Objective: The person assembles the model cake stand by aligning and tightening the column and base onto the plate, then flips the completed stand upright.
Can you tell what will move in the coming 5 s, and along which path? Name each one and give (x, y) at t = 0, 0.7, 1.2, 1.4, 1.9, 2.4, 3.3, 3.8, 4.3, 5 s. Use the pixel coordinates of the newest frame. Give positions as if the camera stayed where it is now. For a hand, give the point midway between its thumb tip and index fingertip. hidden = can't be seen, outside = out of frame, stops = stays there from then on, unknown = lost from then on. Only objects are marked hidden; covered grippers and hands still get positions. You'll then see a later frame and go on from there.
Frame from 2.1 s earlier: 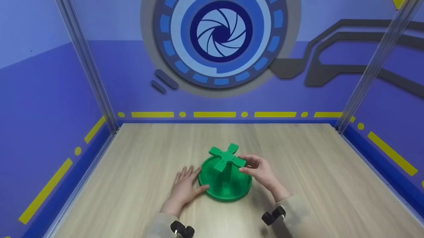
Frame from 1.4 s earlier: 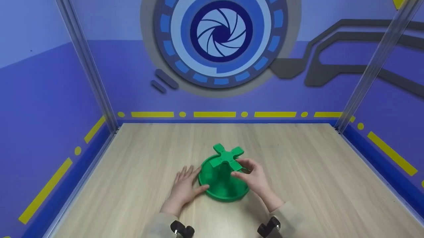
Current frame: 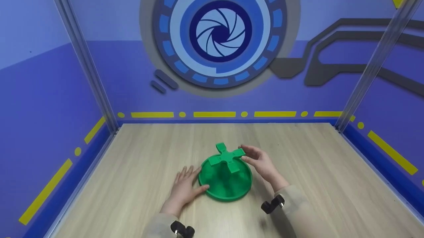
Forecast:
right hand: (244, 154) (244, 158) (242, 162) (242, 163) (240, 165) (237, 168) (240, 166) (247, 154) (242, 154) (243, 160)

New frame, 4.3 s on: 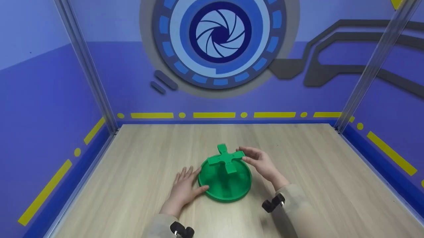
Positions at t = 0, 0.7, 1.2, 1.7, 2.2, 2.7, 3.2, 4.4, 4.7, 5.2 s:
right hand: (242, 155) (243, 160) (242, 164) (240, 166) (235, 169) (231, 171) (235, 167) (242, 157) (243, 158) (241, 162)

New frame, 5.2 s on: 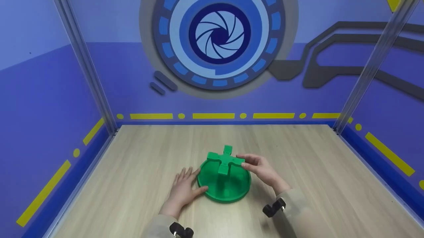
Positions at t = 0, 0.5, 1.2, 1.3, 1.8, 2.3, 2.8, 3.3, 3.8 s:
right hand: (241, 162) (239, 166) (234, 170) (233, 170) (230, 172) (239, 165) (242, 158) (241, 159) (242, 163)

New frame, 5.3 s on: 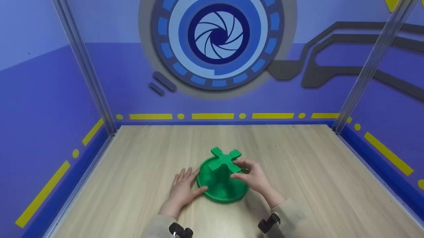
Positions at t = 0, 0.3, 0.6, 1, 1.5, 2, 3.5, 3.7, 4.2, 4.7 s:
right hand: (234, 170) (232, 171) (230, 172) (239, 164) (243, 156) (242, 158) (239, 168) stops

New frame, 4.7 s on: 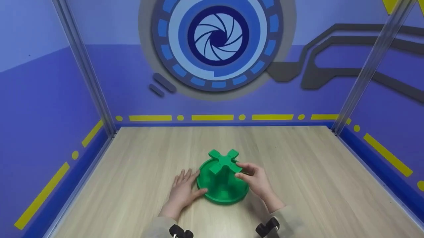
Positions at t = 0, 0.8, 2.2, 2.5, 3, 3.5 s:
green cross-shaped base with column: (225, 161) (224, 161) (224, 150) (224, 140) (223, 137) hidden
round green plate: (223, 183) (223, 183) (224, 176) (225, 169) (226, 162) (227, 168)
right hand: (238, 171) (248, 179) (249, 177) (250, 171) (254, 164) (255, 161)

